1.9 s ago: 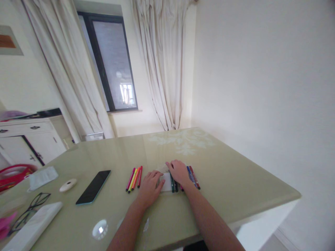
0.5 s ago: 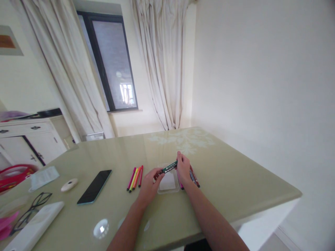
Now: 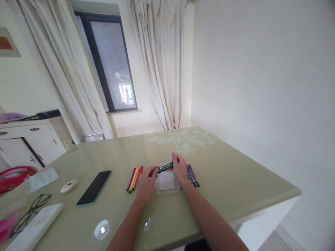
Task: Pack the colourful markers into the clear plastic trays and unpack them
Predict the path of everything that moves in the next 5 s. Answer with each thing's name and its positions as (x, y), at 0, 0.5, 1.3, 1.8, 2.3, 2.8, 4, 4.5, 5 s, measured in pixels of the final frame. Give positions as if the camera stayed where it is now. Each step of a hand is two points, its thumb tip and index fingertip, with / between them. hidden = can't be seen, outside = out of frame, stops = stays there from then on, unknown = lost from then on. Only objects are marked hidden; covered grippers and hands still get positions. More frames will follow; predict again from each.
black marker: (165, 166) (160, 163) (159, 163) (159, 167) (147, 168) hidden (139, 178) stops
dark green marker: (166, 169) (160, 166) (160, 165) (161, 169) (149, 168) (144, 169) (142, 179) stops
pink marker: (179, 180) (179, 180) (179, 180) (179, 180) (179, 180) (179, 180) (179, 180) (182, 177) (183, 172)
left hand: (158, 169)/(160, 168) (150, 164)/(152, 165) (152, 165)/(152, 164) (160, 172)/(159, 169) (147, 172)/(146, 170) (143, 175)/(143, 170) (172, 194)/(170, 178) stops
right hand: (173, 152)/(174, 163) (163, 159)/(165, 160) (166, 157)/(166, 158) (162, 162)/(162, 163) (168, 154)/(166, 158) (168, 155)/(165, 159) (173, 163)/(175, 170) (175, 160)/(178, 164) (180, 155)/(186, 163)

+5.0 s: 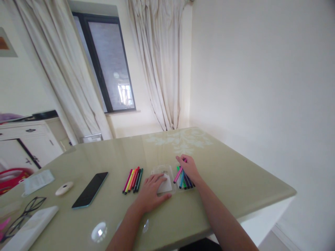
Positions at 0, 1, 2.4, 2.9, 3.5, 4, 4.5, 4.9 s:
pink marker: (179, 173) (148, 170) (138, 182) stops
light blue marker: (182, 178) hidden (140, 181) stops
bright green marker: (184, 182) (184, 182) (185, 178) (182, 170) (169, 176) (167, 175) (167, 171) (166, 171)
dark purple marker: (187, 181) (187, 181) (188, 182) (185, 175) (171, 179) (168, 179) stops
left hand: (169, 195)/(167, 179) (141, 178)/(147, 168) (170, 194)/(167, 182) (149, 177)/(153, 173) (162, 178)/(163, 168) (166, 182)/(169, 172) (156, 180)/(165, 169) (161, 179)/(164, 170)
right hand: (176, 156)/(182, 164) (181, 154)/(178, 161) (176, 156)/(183, 165) (189, 151)/(188, 161) (171, 158)/(173, 165) (167, 161)/(168, 168) (166, 163)/(166, 167) (163, 165)/(165, 171)

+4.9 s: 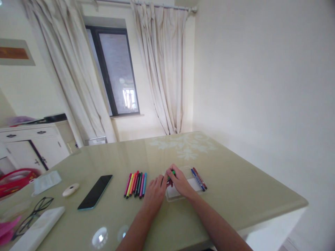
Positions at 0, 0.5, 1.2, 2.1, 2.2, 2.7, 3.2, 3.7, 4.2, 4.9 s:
bright green marker: (170, 176) (155, 172) hidden (145, 186) stops
dark purple marker: (170, 181) (153, 171) hidden (148, 185) stops
brown marker: (200, 178) (200, 178) hidden hidden hidden (195, 179) (174, 183) hidden hidden (153, 179)
dark blue marker: (198, 180) (198, 180) hidden (201, 183) (201, 183) (198, 180) (176, 185) (155, 173) (154, 177) (155, 182)
left hand: (164, 183)/(168, 175) (150, 179)/(152, 171) (152, 178)/(152, 177) (175, 199)/(176, 189) (175, 198)/(176, 188) (174, 198)/(175, 188) (174, 190)/(175, 185) (148, 181)/(151, 173) (152, 181)/(151, 178) (128, 181)/(127, 180)
right hand: (167, 169)/(169, 175) (200, 154)/(194, 162) (189, 162)/(190, 170) (188, 158)/(192, 166) (187, 159)/(191, 166) (198, 153)/(198, 161) (179, 160)/(178, 166) (170, 172)/(169, 169) (172, 174)/(171, 175) (176, 174)/(176, 175)

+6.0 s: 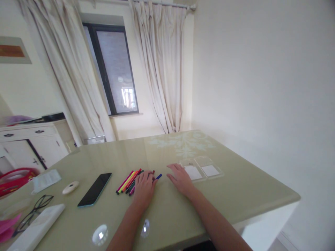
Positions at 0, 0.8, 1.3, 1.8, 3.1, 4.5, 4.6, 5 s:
dark purple marker: hidden hidden hidden hidden (148, 176) (155, 170) (154, 170) (155, 177)
brown marker: (152, 173) (152, 173) (151, 176) (155, 176) (156, 189) stops
dark blue marker: (156, 179) (161, 183) (159, 190) stops
dark blue marker cap: (159, 176) (173, 166) (168, 168) hidden hidden hidden hidden hidden
brown marker cap: hidden hidden hidden (161, 174) (171, 169) hidden hidden hidden
left hand: (155, 180)/(155, 180) (161, 183)/(163, 181) (149, 179)/(149, 178) (153, 176)/(154, 177) (148, 178)/(147, 181) (156, 171)/(158, 174) (156, 173)/(157, 174) (157, 184)/(158, 185)
right hand: (170, 173)/(167, 167) (173, 167)/(170, 163) (174, 169)/(169, 167) (162, 175)/(160, 174) (173, 169)/(171, 170) (170, 165)/(171, 166) (171, 167)/(172, 167) (172, 173)/(173, 172)

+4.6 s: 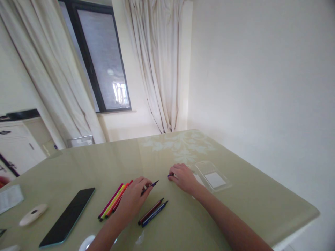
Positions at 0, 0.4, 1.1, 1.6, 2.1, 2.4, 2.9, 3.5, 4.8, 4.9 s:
pink marker: (130, 197) (130, 197) (130, 197) (130, 197) (130, 197) (130, 197) (130, 197) (130, 197) (136, 192) (139, 193)
light blue marker: (137, 193) (137, 193) (137, 193) (137, 193) (137, 193) (137, 193) (138, 190) (151, 187) (140, 183) (140, 183)
bright green marker: (138, 194) (138, 194) (143, 197) (151, 191) (153, 188) (148, 183) (143, 186) stops
bright green marker cap: hidden hidden (145, 192) (155, 190) (158, 192) (176, 169) (172, 181) (169, 178) stops
light blue marker cap: hidden hidden hidden hidden hidden hidden (141, 189) (159, 196) (173, 185) (173, 185)
left hand: (151, 186)/(152, 187) (153, 200)/(155, 201) (143, 199)/(140, 199) (153, 197)/(155, 198) (153, 200)/(155, 204) (146, 195)/(149, 192) (142, 194)/(140, 194) (153, 199)/(154, 198) (136, 191)/(132, 197) (140, 192)/(135, 200)
right hand: (169, 177)/(170, 177) (171, 183)/(172, 182) (167, 185)/(164, 179) (158, 194)/(154, 189) (162, 190)/(159, 190) (177, 169)/(175, 170) (173, 183)/(172, 183) (160, 195)/(159, 192) (173, 184)/(173, 184) (170, 184)/(171, 183)

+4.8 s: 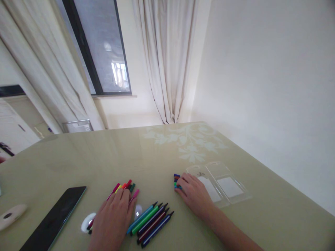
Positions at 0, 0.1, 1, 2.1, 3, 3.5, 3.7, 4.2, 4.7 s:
black marker: hidden hidden hidden hidden hidden (126, 192) (130, 195) (141, 195) (155, 212)
dark green marker: (132, 188) (132, 188) (132, 188) (138, 195) (138, 202) (139, 218) stops
pink marker: (135, 195) (139, 198) (137, 196) (141, 225) (141, 225) (141, 225) (141, 225) (141, 225) hidden
pink marker cap: (137, 193) (141, 195) (191, 171) (177, 192) stops
dark green marker cap: hidden hidden hidden (144, 189) (183, 180) (179, 194) (180, 193) (179, 195) (176, 189)
left hand: (134, 196)/(130, 199) (139, 197)/(134, 203) (143, 198)/(142, 199) (141, 196)/(137, 200) (143, 200)/(144, 200) (126, 194)/(125, 191) (128, 197)/(127, 196) (141, 197)/(141, 196) (156, 214)/(158, 205)
right hand: (178, 187)/(179, 188) (176, 188)/(177, 187) (190, 174)/(186, 172) (177, 193)/(176, 194) (182, 180)/(177, 175) (180, 194)/(172, 193) (181, 195)/(173, 190) (179, 197)/(174, 192) (163, 214)/(158, 205)

